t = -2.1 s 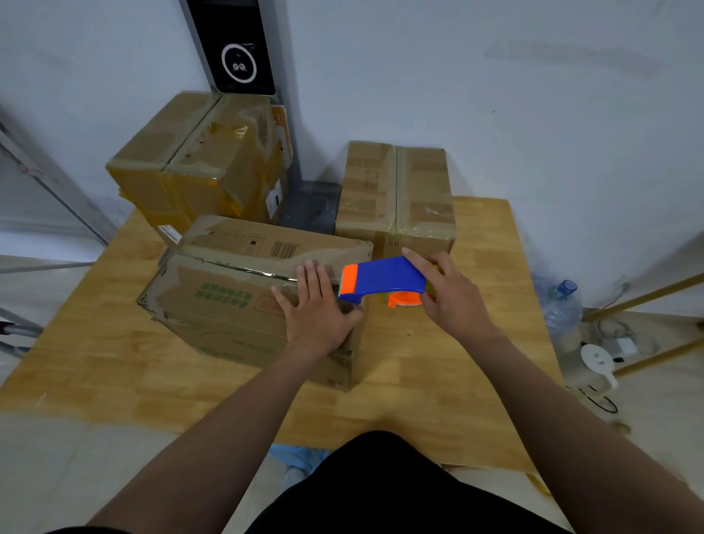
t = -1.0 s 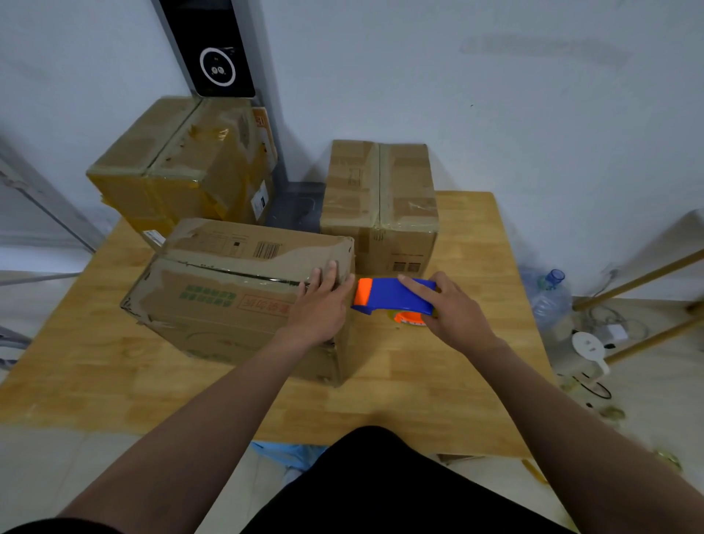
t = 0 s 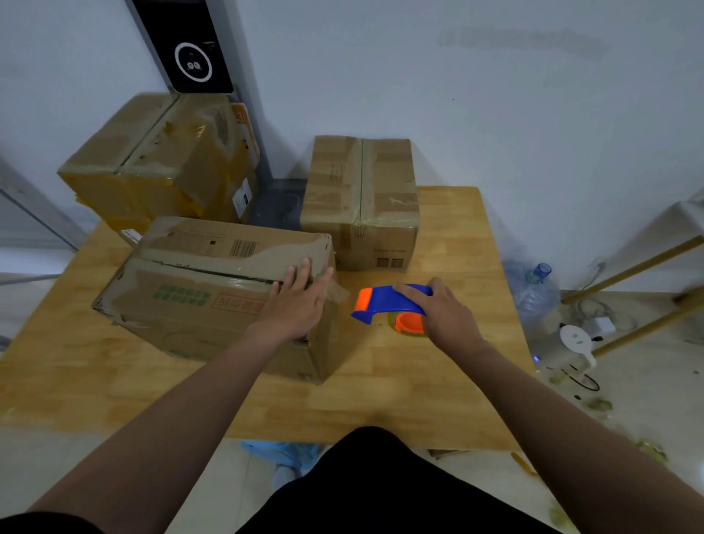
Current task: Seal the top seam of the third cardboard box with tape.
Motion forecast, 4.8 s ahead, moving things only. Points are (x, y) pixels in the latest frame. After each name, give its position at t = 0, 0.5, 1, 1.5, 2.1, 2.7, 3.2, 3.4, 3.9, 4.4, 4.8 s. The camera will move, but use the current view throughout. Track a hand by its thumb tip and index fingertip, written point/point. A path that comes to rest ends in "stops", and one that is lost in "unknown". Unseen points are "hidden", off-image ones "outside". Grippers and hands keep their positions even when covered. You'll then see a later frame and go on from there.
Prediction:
cardboard box with green and red print: (218, 293) (223, 291) (230, 289) (237, 290) (222, 296) (225, 297) (221, 299) (221, 299) (226, 298) (226, 301) (221, 302)
blue and orange tape dispenser: (394, 306) (374, 298) (410, 332) (402, 339) (396, 343) stops
left hand: (318, 291)/(328, 264) (322, 293)/(330, 267) (327, 296)/(328, 266) (349, 295)/(335, 262) (272, 293)/(272, 271) (218, 296)/(210, 272) (160, 285)/(159, 265) (165, 288)/(144, 252) (165, 294)/(161, 279) (171, 294)/(157, 258) (218, 300)/(230, 285)
right hand: (419, 310)/(399, 279) (402, 299)/(375, 272) (436, 327)/(422, 314) (426, 332)/(415, 313) (315, 262)/(315, 267) (271, 292)/(296, 271) (289, 288)/(321, 265) (299, 285)/(324, 260) (295, 289)/(305, 286) (302, 288)/(301, 248) (238, 295)/(243, 278)

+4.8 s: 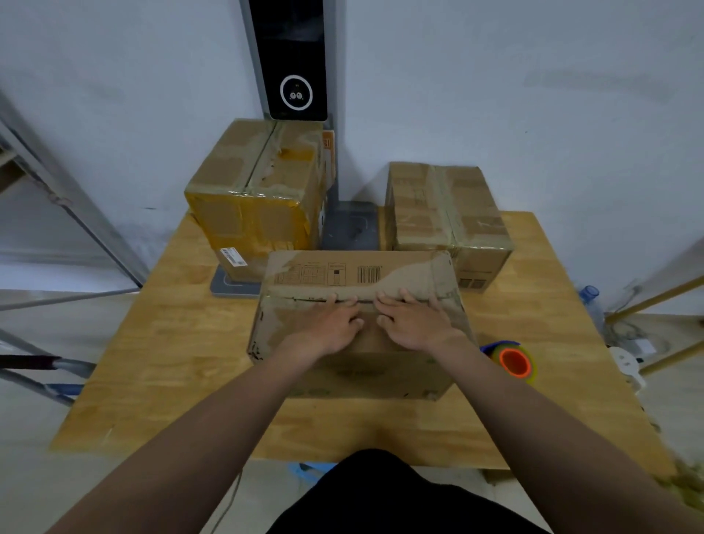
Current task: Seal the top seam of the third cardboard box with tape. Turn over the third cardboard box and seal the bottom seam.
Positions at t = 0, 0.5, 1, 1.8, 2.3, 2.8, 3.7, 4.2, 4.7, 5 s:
cardboard box with green and red print: (359, 319) (363, 333) (409, 414) (534, 478) (520, 391) (522, 346) (555, 287) (568, 329) stops
blue and orange tape dispenser: (508, 359) (508, 359) (508, 359) (508, 359) (508, 359) (508, 359) (516, 361) (574, 293) outside hidden
left hand: (360, 317)/(360, 302) (311, 315)/(294, 296) (495, 431)/(460, 384) (415, 474)/(439, 442) (443, 432)/(462, 401) (457, 398)/(466, 373) (540, 332)/(539, 298) (542, 308)/(537, 295) outside unknown
right hand: (383, 313)/(375, 296) (450, 314)/(444, 302) (496, 393)/(488, 401) (522, 471)/(505, 465) (532, 404)/(533, 394) (527, 392)/(515, 379) (538, 366)/(534, 347) (598, 323)/(598, 295) outside unknown

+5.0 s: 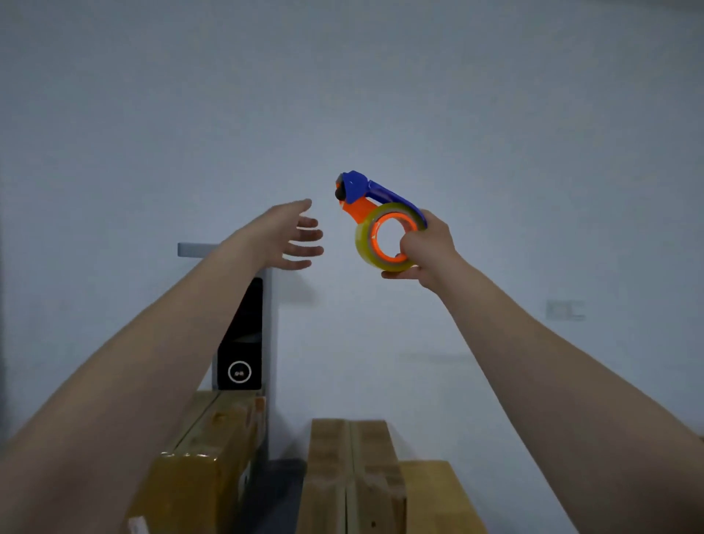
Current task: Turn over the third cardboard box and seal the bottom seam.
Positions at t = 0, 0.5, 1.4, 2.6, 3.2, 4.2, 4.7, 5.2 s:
cardboard box with green and red print: (352, 506) (352, 506) (352, 506) (352, 506) (352, 506) outside outside outside
blue and orange tape dispenser: (382, 222) (367, 263) (370, 450) outside outside outside outside outside
left hand: (314, 204)/(318, 230) (320, 234)/(336, 251) (302, 442)/(302, 461) outside outside outside outside outside
right hand: (406, 254)/(397, 214) (381, 286)/(386, 254) (408, 464)/(392, 410) outside outside outside outside outside

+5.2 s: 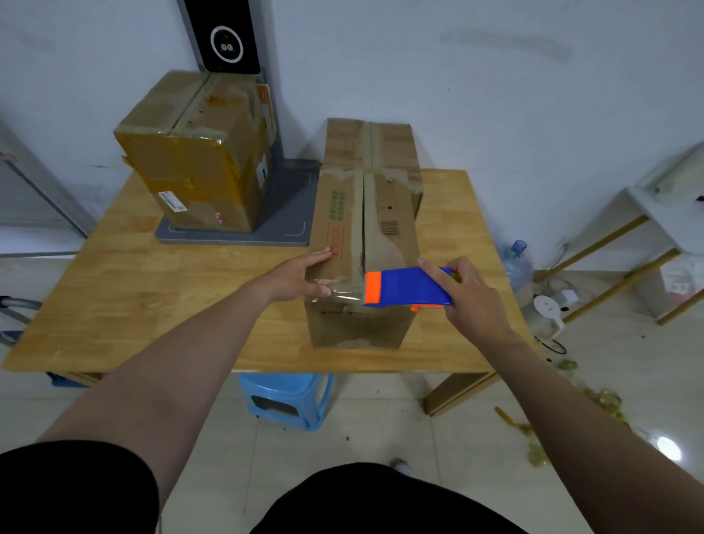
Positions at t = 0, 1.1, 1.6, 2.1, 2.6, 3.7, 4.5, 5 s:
blue and orange tape dispenser: (409, 287) (415, 288) (419, 288) (455, 289) (455, 290) (463, 290) (471, 291) (484, 291)
left hand: (330, 293)/(329, 250) (370, 294)/(327, 246) (367, 295)/(333, 244) (367, 293)/(337, 245) (361, 287)/(352, 244) (401, 275)/(396, 256) (423, 267)/(414, 247) (424, 267)/(415, 250)
right hand: (443, 301)/(424, 260) (444, 299)/(426, 261) (451, 300)/(431, 259) (487, 301)/(469, 262) (479, 302)/(470, 264) (493, 304)/(478, 267) (499, 302)/(479, 266) (509, 302)/(494, 269)

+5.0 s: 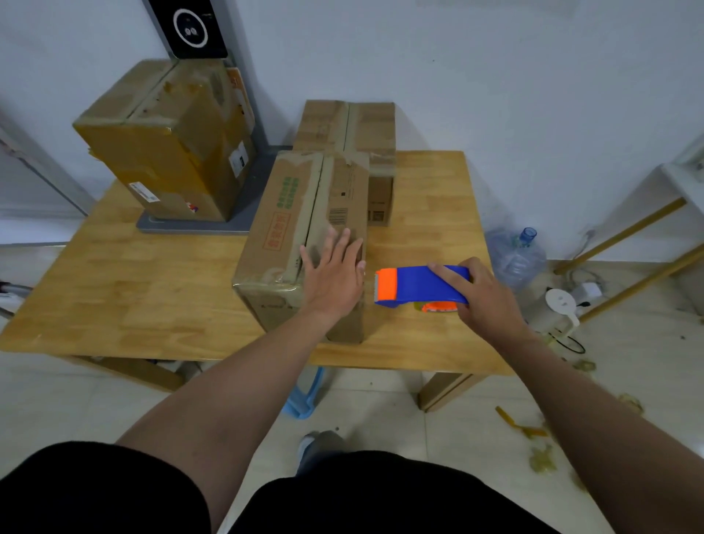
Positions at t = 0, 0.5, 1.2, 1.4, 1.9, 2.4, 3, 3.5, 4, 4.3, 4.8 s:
blue and orange tape dispenser: (421, 286) (420, 289) (428, 316) (418, 313) (395, 315) stops
left hand: (359, 259)/(356, 240) (360, 260)/(358, 240) (366, 265)/(356, 241) (364, 265)/(356, 244) (333, 255)/(343, 240) (289, 307)/(293, 275) (267, 271)/(258, 249) (262, 269)/(241, 239) (260, 263)/(266, 236) (292, 287)/(300, 275) (244, 298)/(277, 266)
right hand: (454, 299)/(434, 261) (436, 298)/(427, 264) (447, 321)/(445, 308) (439, 318)/(436, 317) (416, 281)/(401, 258) (290, 300)/(303, 279) (326, 282)/(344, 263) (341, 278)/(361, 245) (352, 280)/(333, 244) (294, 280)/(294, 275) (300, 295)/(300, 272)

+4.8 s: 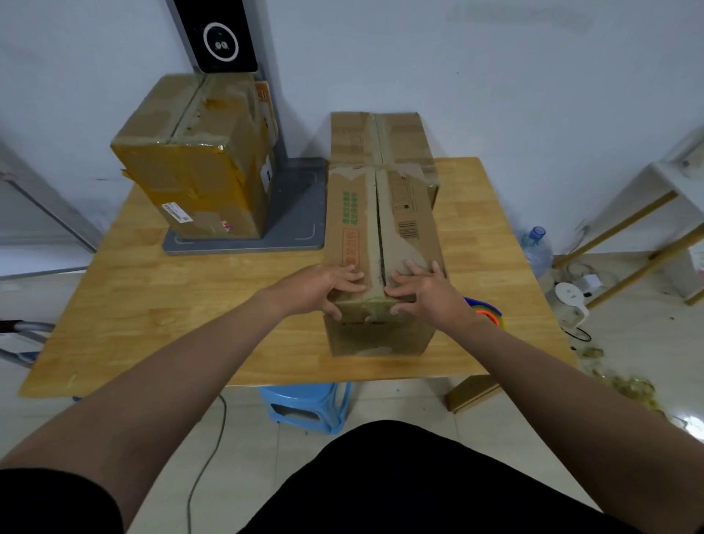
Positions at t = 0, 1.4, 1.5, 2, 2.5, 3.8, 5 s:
cardboard box with green and red print: (381, 255) (384, 264) (384, 265) (351, 272) (362, 286) (304, 296) (387, 258)
left hand: (337, 318)/(364, 283) (326, 318)/(349, 287) (328, 316)/(352, 284) (396, 312)/(369, 296) (383, 353)/(364, 317) (424, 320)/(399, 272) (381, 301)/(380, 280)
right hand: (393, 311)/(385, 287) (460, 309)/(438, 284) (463, 312)/(438, 283) (419, 314)/(408, 317) (432, 277)/(414, 266) (461, 300)/(440, 300) (422, 294)/(410, 273)

